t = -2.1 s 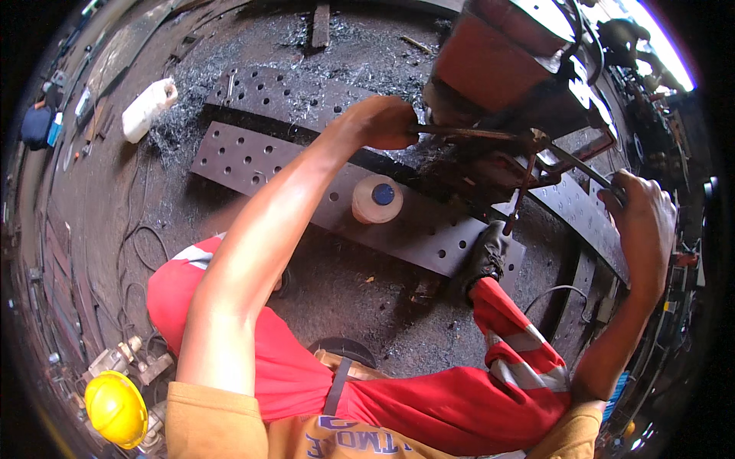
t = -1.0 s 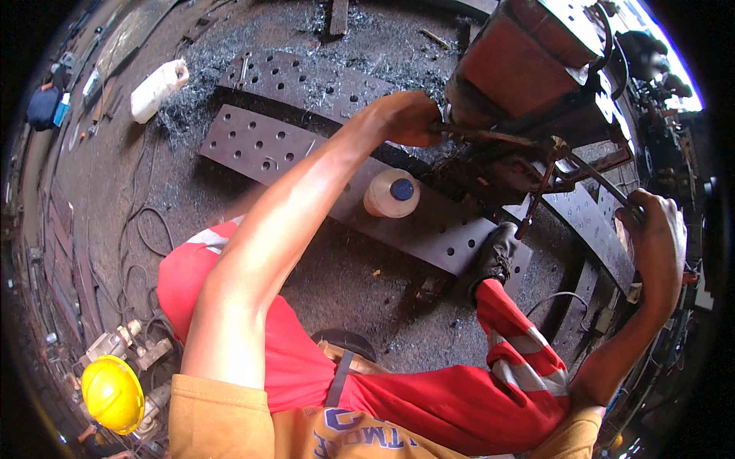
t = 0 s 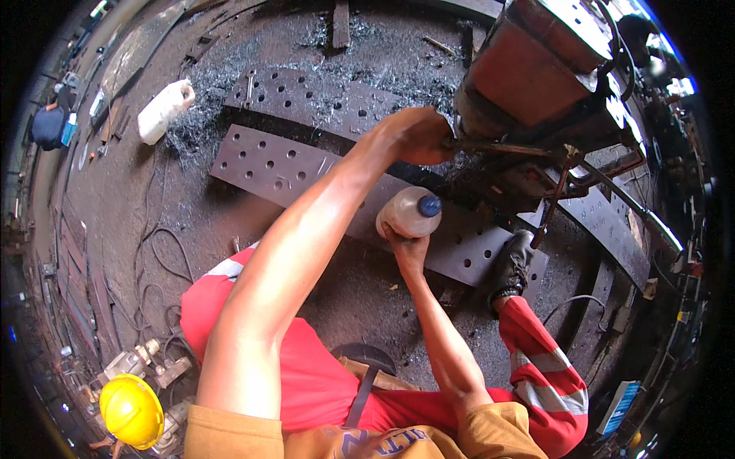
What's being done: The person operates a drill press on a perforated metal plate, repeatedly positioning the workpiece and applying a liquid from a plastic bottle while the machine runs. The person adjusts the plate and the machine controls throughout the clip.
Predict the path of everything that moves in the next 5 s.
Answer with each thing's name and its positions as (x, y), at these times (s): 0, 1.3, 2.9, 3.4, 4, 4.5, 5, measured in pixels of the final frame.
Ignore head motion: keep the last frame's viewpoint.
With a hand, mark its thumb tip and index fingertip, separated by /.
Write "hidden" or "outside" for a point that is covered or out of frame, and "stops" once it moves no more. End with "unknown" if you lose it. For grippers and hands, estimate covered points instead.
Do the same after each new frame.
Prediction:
plastic bottle with blue cap: (409, 215) (410, 236) (421, 218) (411, 221) stops
three-spoke drill press feed handle: (568, 156) (569, 156) (569, 159) (557, 153) (533, 143) stops
left hand: (448, 153)/(438, 148) (446, 152)/(436, 146) (446, 156)/(436, 152) (433, 151)/(420, 146) stops
right hand: (381, 228)/(412, 206) (417, 225)/(412, 225) (404, 230)/(433, 207) (391, 236)/(415, 203) (505, 257)/(514, 251) (514, 219)/(513, 230) (511, 223)/(513, 224)

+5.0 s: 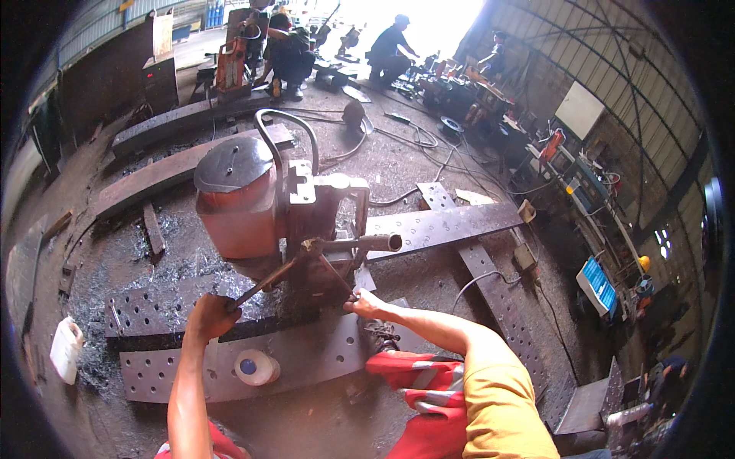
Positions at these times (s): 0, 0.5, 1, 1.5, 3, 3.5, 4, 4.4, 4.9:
three-spoke drill press feed handle: (311, 247) (321, 247) (316, 246) (329, 241) (328, 241) (329, 241) (331, 239) (337, 236) (328, 240)
right hand: (346, 309)/(351, 306) (349, 307)/(354, 305) (352, 305)/(356, 306) (354, 304)/(363, 309) (358, 301)/(369, 306) (358, 302)/(366, 302) (358, 300)/(364, 307) (360, 298)/(368, 300) (363, 298)/(370, 296)

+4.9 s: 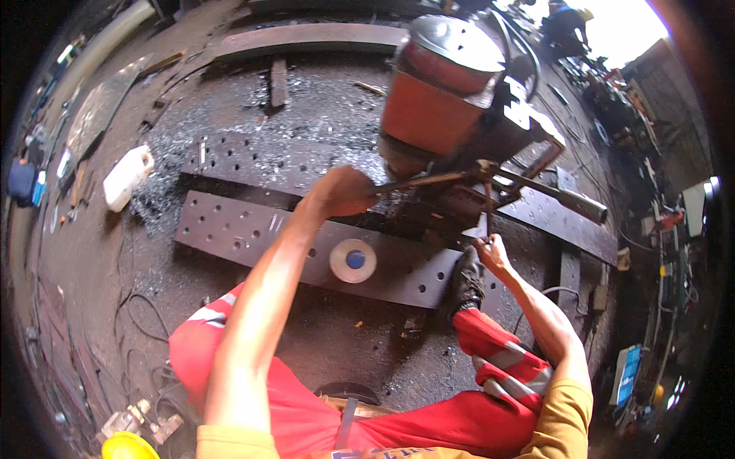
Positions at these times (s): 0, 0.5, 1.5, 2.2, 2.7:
three-spoke drill press feed handle: (485, 171) (498, 179) (472, 148) (477, 168) (483, 171)
left hand: (377, 201)/(370, 197) (387, 184)/(381, 171) (499, 243)/(496, 247) (457, 270)/(452, 265) (469, 246)/(460, 233)
right hand: (479, 244)/(485, 246) (434, 236)/(438, 241) (546, 269)/(543, 265) (579, 225)/(590, 226) (556, 241)/(562, 238)

